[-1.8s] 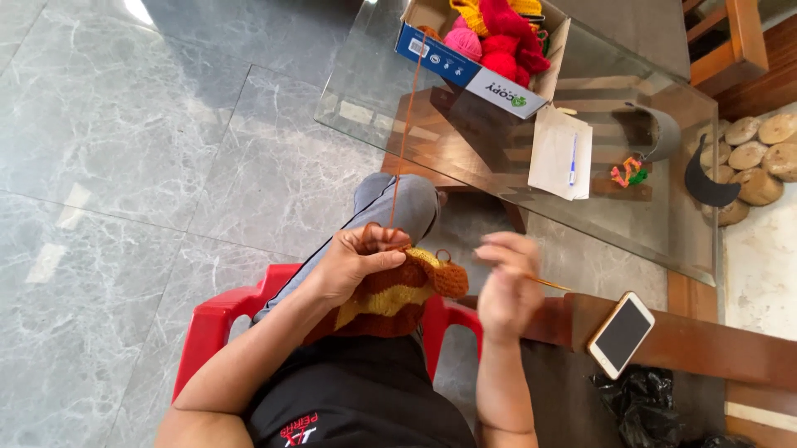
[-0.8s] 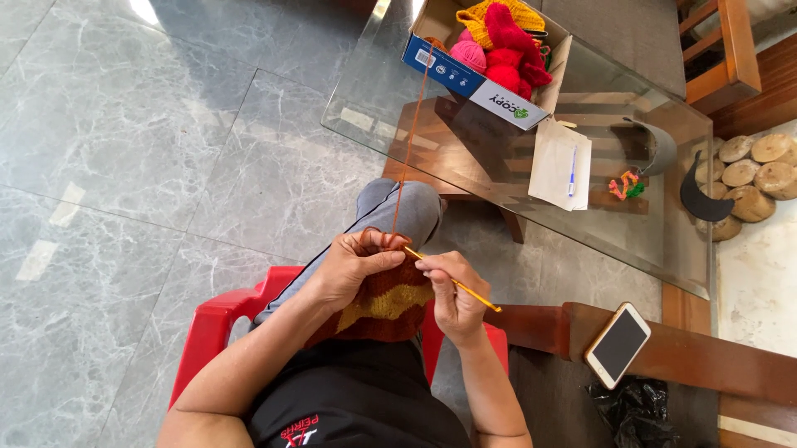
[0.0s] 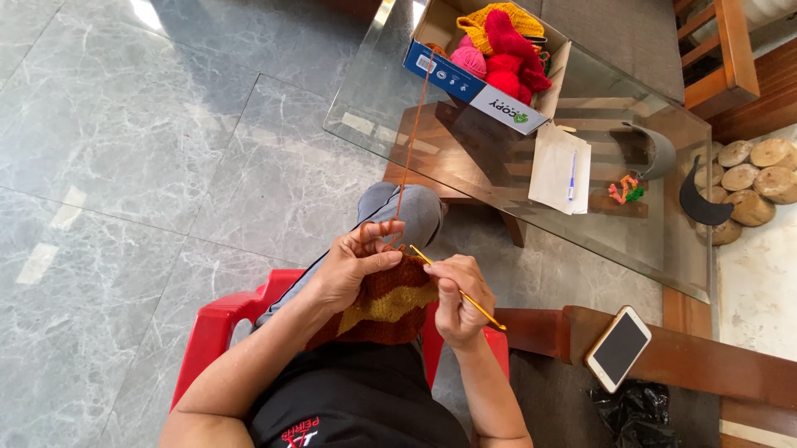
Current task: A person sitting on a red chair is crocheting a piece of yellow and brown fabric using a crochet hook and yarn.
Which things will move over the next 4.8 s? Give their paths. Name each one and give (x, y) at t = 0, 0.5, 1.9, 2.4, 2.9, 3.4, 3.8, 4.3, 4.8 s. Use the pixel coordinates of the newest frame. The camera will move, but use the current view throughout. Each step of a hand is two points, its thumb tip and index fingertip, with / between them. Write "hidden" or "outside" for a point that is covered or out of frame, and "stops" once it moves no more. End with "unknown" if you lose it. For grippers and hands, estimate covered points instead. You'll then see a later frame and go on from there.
gold crochet hook: (458, 289) (449, 286) (444, 275) (460, 273) (457, 277) (450, 282) (463, 287) (454, 294) (446, 285)
yellow and brown crocheted fabric: (384, 301) (384, 302) (371, 301) (371, 302) (370, 303) (366, 304) (372, 302) (367, 304) (374, 302)
brown yarn strand: (411, 152) (411, 154) (404, 153) (304, 159) (334, 169) (355, 149) (362, 147) (374, 149) (374, 152)
left hand: (400, 256)/(396, 228) (401, 256)/(399, 239) (390, 239)/(392, 215) (262, 175)/(266, 172) (289, 159)/(289, 153) (372, 233)/(404, 221) (340, 230)/(351, 230) (367, 244)/(375, 245) (390, 272)/(408, 249)
right hand: (444, 285)/(429, 270) (435, 284)/(421, 270) (431, 274)/(421, 254) (454, 271)/(436, 258) (450, 276)/(431, 263) (442, 282)/(426, 268) (456, 289)/(437, 274) (438, 289)/(427, 274) (427, 274)/(430, 258)

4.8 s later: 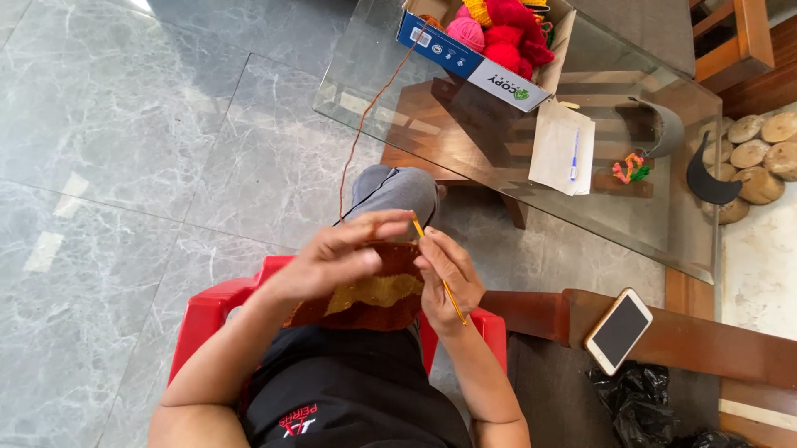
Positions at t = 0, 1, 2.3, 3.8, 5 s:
gold crochet hook: (440, 271) (461, 259) (435, 299) (435, 313) (419, 262)
brown yarn strand: (359, 132) (399, 124) (403, 132) (388, 125) (397, 121)
left hand: (379, 259)/(398, 234) (405, 262)/(398, 206) (401, 264)/(405, 243) (408, 280)/(363, 194) (407, 276)/(385, 198)
right hand: (419, 260)/(422, 243) (448, 257)/(428, 250) (406, 279)/(410, 267) (409, 292)/(412, 269) (411, 279)/(415, 263)

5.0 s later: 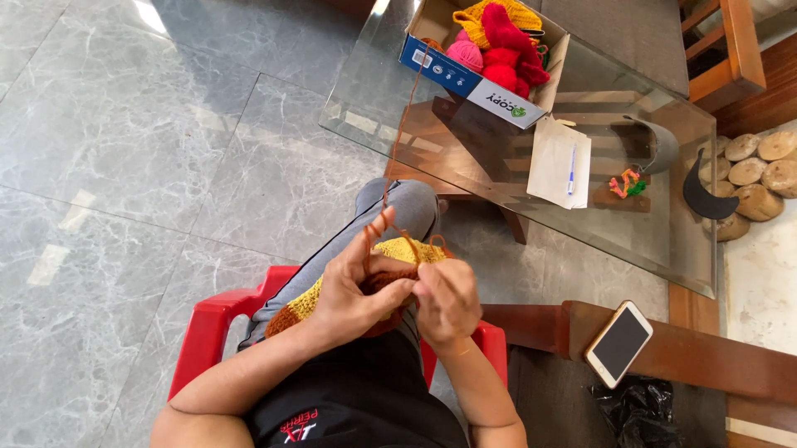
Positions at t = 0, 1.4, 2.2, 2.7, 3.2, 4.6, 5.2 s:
gold crochet hook: (421, 268) (457, 314) (464, 311) (472, 297) (471, 276) (447, 299) (458, 272)
left hand: (409, 281)/(389, 207) (405, 282)/(409, 225) (391, 287)/(405, 238) (396, 278)/(404, 233) (373, 250)/(377, 237) (406, 287)/(387, 206) (398, 270)/(394, 217)
right hand: (413, 284)/(417, 268) (437, 318)/(428, 289) (466, 315)/(447, 297) (475, 301)/(451, 288) (469, 273)/(443, 272) (437, 304)/(426, 281) (464, 268)/(439, 262)

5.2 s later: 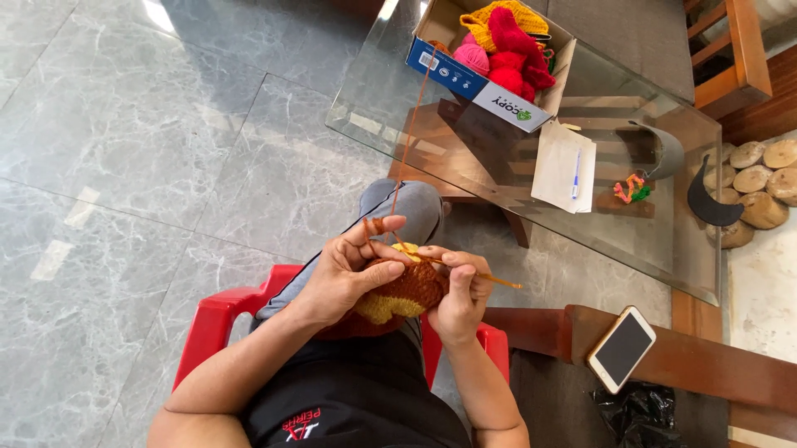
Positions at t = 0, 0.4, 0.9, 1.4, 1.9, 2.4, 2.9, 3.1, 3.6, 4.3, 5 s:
gold crochet hook: (463, 271) (463, 265) (461, 264) (465, 271) (453, 309) (419, 272) (460, 289) (469, 282) (480, 295) (477, 311) (472, 283)
left hand: (403, 269)/(401, 216) (397, 264)/(397, 224) (408, 288)/(402, 217) (397, 284)/(403, 230) (393, 270)/(397, 234) (404, 276)/(400, 235) (414, 281)/(411, 252) (400, 269)/(404, 251) (392, 290)/(412, 234) (408, 279)/(409, 230) (387, 237)/(384, 239)
right hand: (470, 267)/(445, 262) (483, 262)/(458, 264) (478, 262)/(454, 261) (481, 265)/(456, 268) (426, 296)/(419, 286) (412, 301)/(414, 278) (457, 291)/(439, 277) (470, 283)/(448, 280) (467, 290)/(447, 280) (473, 315)/(454, 294) (482, 280)/(455, 286)

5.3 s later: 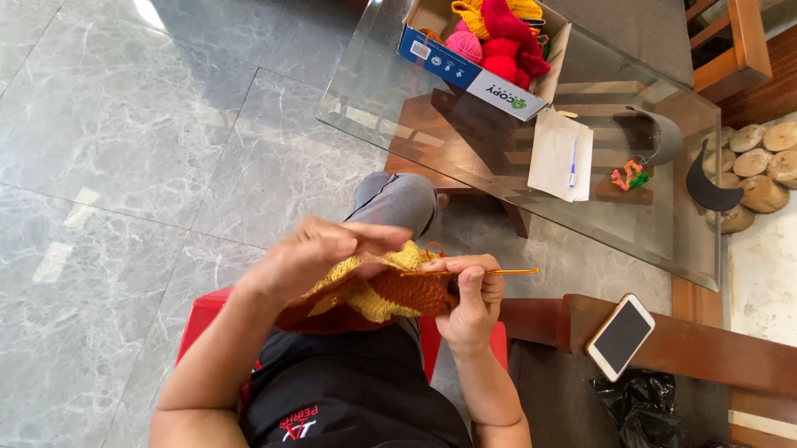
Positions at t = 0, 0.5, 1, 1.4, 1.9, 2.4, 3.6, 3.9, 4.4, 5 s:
gold crochet hook: (470, 273) (450, 275) (456, 301) (462, 297) (461, 258) (468, 261) (466, 270) (426, 306) (476, 285) (430, 283)
left hand: (366, 257)/(375, 254) (405, 264)/(368, 184) (384, 270)/(392, 204) (379, 273)/(396, 228) (398, 259)/(398, 217) (346, 257)/(341, 268) (389, 262)/(390, 227) (394, 261)/(391, 226) (396, 264)/(389, 245) (409, 272)/(362, 189)
right hand: (478, 270)/(452, 274) (424, 270)/(419, 260) (438, 300)/(430, 285) (457, 300)/(446, 287) (461, 258)/(446, 255) (471, 259)/(456, 260) (470, 270)/(454, 267) (411, 291)/(410, 283) (478, 290)/(461, 284) (413, 275)/(413, 270)

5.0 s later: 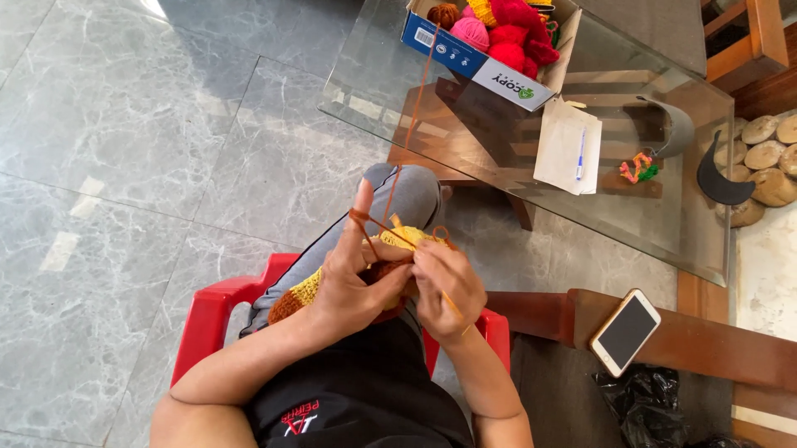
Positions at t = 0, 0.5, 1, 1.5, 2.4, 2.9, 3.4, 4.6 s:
gold crochet hook: (433, 279) (474, 291) (428, 281) (457, 303) (458, 275) (456, 259) (466, 270) (448, 264)
left hand: (412, 268)/(363, 183) (394, 266)/(383, 188) (413, 273)/(386, 193) (381, 268)/(397, 207) (397, 269)/(391, 201) (395, 261)/(397, 213) (395, 254)/(394, 212) (407, 270)/(409, 238)
right hand: (416, 270)/(416, 265) (473, 293)/(461, 284) (413, 282)/(415, 276) (451, 308)/(442, 291) (441, 271)/(434, 262) (462, 259)/(450, 257) (479, 271)/(463, 270) (451, 266)/(441, 262)

